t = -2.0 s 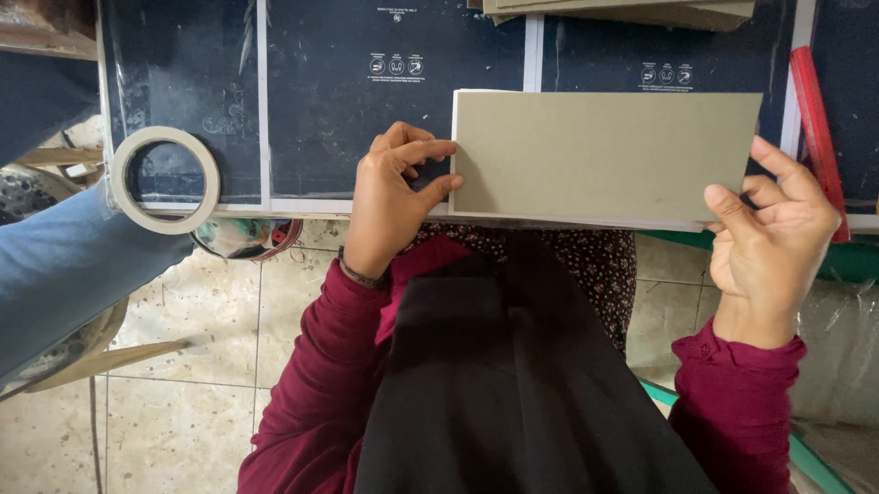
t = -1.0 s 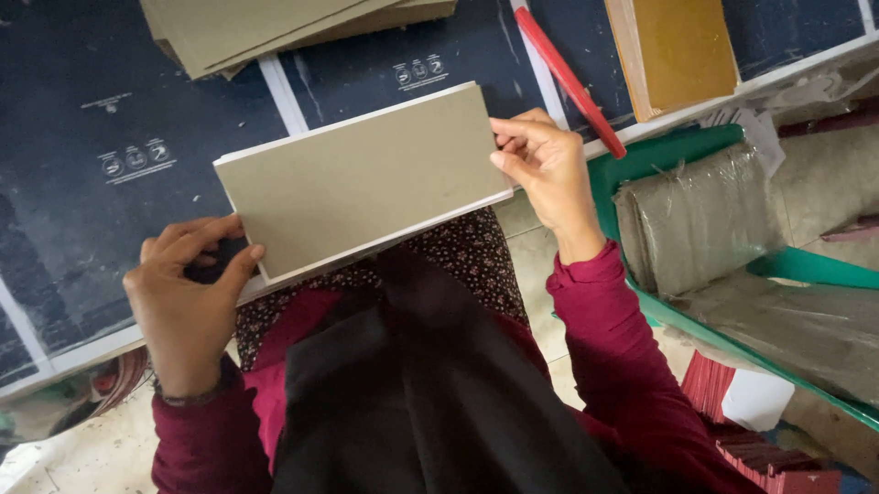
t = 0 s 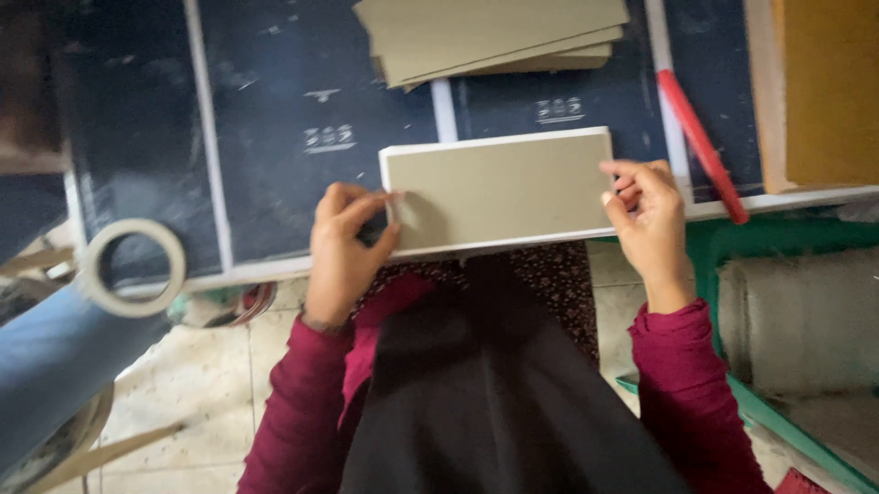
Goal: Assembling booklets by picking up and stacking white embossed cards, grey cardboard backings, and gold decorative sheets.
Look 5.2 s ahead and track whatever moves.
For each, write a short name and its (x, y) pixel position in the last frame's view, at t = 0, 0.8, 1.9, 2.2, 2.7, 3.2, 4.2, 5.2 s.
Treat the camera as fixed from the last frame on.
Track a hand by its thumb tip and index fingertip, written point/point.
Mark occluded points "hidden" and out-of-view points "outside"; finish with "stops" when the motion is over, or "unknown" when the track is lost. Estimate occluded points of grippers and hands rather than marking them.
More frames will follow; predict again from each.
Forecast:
grey cardboard backing: (494, 27) (494, 27) (494, 27) (494, 27) (494, 27) (494, 27) (494, 27) (487, 11)
gold decorative sheet with white back: hidden hidden outside outside (250, 102) outside (502, 178) (484, 203)
white embossed card: hidden hidden outside outside (275, 217) (262, 125) stops
left hand: (395, 230)/(390, 190) (359, 201)/(365, 195) outside (213, 55)/(207, 62) (241, 207)/(235, 199) outside (393, 206)/(381, 172) (359, 194)/(359, 177)
right hand: (607, 196)/(612, 161) (633, 157)/(648, 148) (621, 162)/(635, 150) (623, 159)/(632, 150) (318, 248)/(281, 237) (367, 182)/(362, 167) (602, 176)/(621, 145) (581, 18)/outside

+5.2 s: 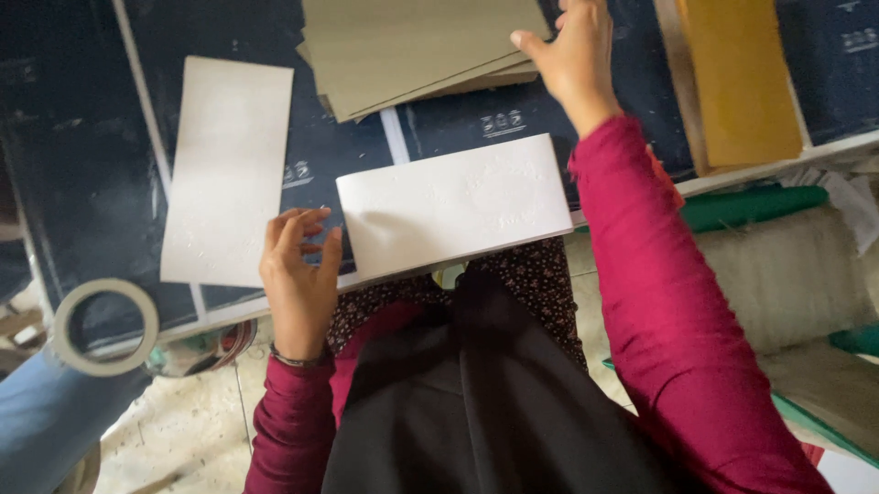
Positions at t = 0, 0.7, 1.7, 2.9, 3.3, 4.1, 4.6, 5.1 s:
grey cardboard backing: (429, 44) (454, 179) (455, 197) (451, 206) (453, 203) (453, 203) hidden hidden
white embossed card: (228, 172) (228, 172) (228, 172) (228, 172) (229, 175) (421, 219) (455, 203) (451, 202)
left hand: (330, 230)/(328, 214) (352, 233)/(343, 212) (360, 251)/(350, 231) (357, 253)/(349, 229) (278, 280)/(152, 243) (342, 327)/(310, 219) (374, 281)/(369, 180) (375, 286)/(360, 178)
right hand: (517, 39)/(552, 13) (577, 181)/(589, 138) (557, 202)/(573, 166) (558, 200)/(546, 178) (529, 168)/(526, 156) (518, 185)/(528, 146) (551, 194)/(563, 163) unknown

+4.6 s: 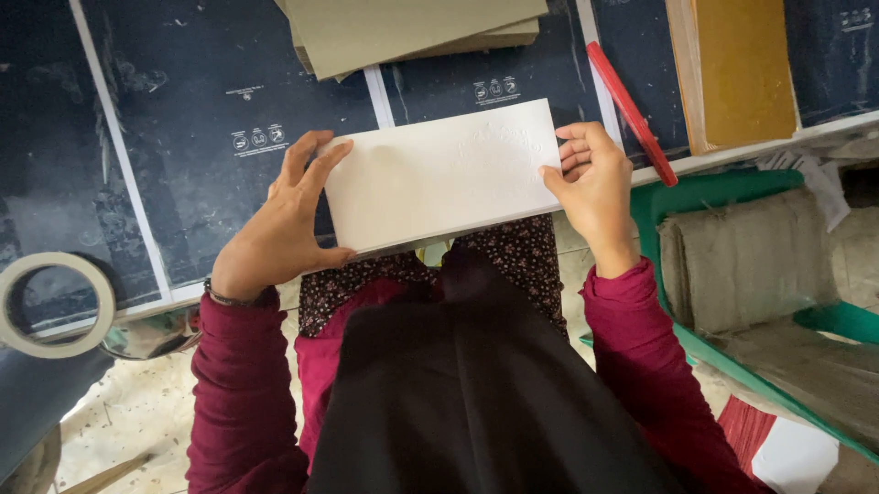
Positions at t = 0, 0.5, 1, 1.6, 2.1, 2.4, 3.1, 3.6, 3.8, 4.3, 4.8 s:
grey cardboard backing: (415, 27) (421, 30) (426, 32) (447, 169) (443, 172) (438, 172) (439, 176) stops
gold decorative sheet with white back: hidden hidden hidden hidden hidden (176, 94) (176, 94) (176, 94) (176, 94) (73, 125) (153, 128)
white embossed card: hidden hidden hidden hidden hidden (123, 17) (123, 17) (123, 17) (123, 17) outside (170, 256)
left hand: (355, 259)/(350, 149) (356, 265)/(340, 147) (265, 205)/(265, 181) (340, 216)/(329, 192) (340, 219)/(328, 194) (338, 223)/(322, 194) (336, 222)/(324, 197) (336, 223)/(343, 209) (308, 214)/(283, 181) (68, 240)/(85, 234) (172, 232)/(168, 232)

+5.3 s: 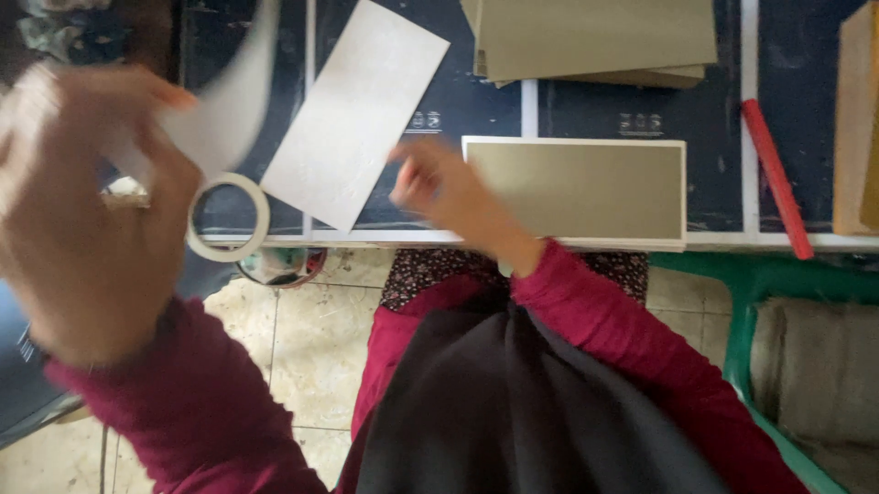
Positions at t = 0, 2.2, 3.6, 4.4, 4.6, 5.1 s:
grey cardboard backing: (597, 30) hidden (561, 183) (565, 191) (565, 193) (575, 187)
gold decorative sheet with white back: (227, 103) (578, 181) hidden hidden hidden hidden
left hand: (130, 135)/(167, 117) (406, 169)/(412, 156) (467, 207)/(460, 182) (471, 209)/(463, 180) (467, 210)/(470, 184) (369, 215)/(294, 147)

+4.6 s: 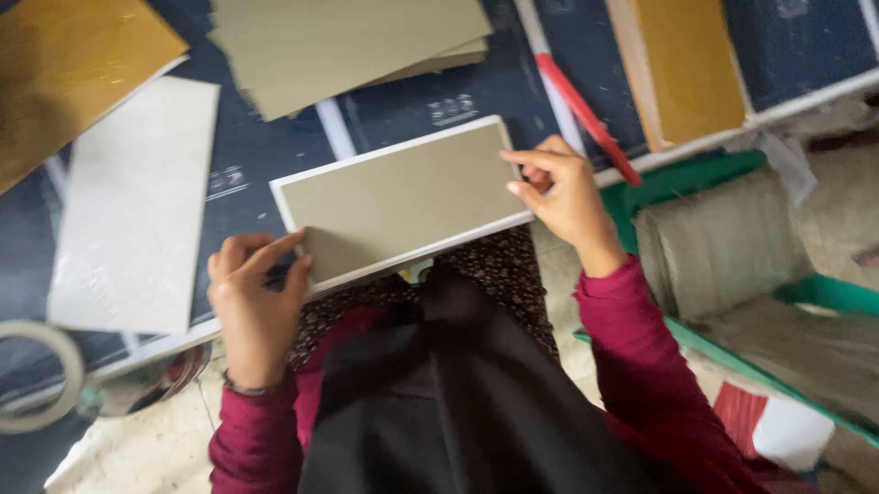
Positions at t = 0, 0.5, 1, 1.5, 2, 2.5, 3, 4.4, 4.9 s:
grey cardboard backing: (352, 41) (352, 41) (352, 41) (352, 41) (352, 41) (375, 103) (406, 186) (399, 198) (398, 202)
white embossed card: (135, 206) (135, 206) (139, 224) (390, 209) (409, 196) (400, 199) (421, 248) hidden hidden
left hand: (307, 258)/(297, 232) (203, 302)/(59, 271) (173, 360)/(49, 317) (308, 328)/(271, 218) (334, 291)/(313, 184) (334, 295)/(282, 172) (306, 244)/(292, 224) (314, 262)/(289, 231) (314, 264)/(289, 232)
right hand: (514, 185)/(507, 154) (518, 157)/(520, 142) (357, 236)/(337, 214) (490, 173)/(504, 129) (504, 124)/(512, 103) unknown

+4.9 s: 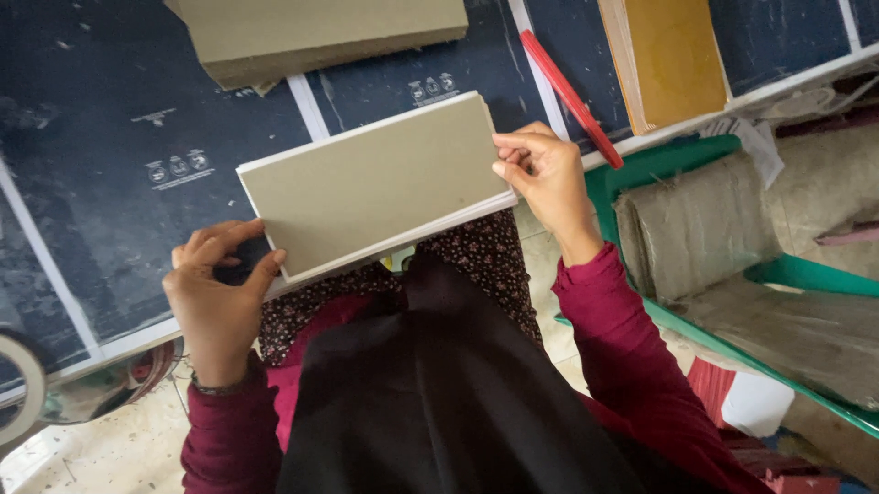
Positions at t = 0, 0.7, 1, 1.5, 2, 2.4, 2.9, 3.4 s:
white embossed card: hidden hidden hidden hidden (157, 255) (122, 269) (135, 299) outside
left hand: (287, 255)/(259, 222) (281, 246)/(276, 221) (180, 175)/(182, 166) outside (105, 262)/(93, 262) (35, 288)/(35, 281) outside unknown
right hand: (492, 166)/(493, 135) (501, 163)/(490, 140) (515, 137)/(518, 131) (517, 142)/(517, 136) (372, 207)/(357, 201) (215, 284)/(184, 283) (204, 286)/(195, 280) (197, 179)/(146, 96)

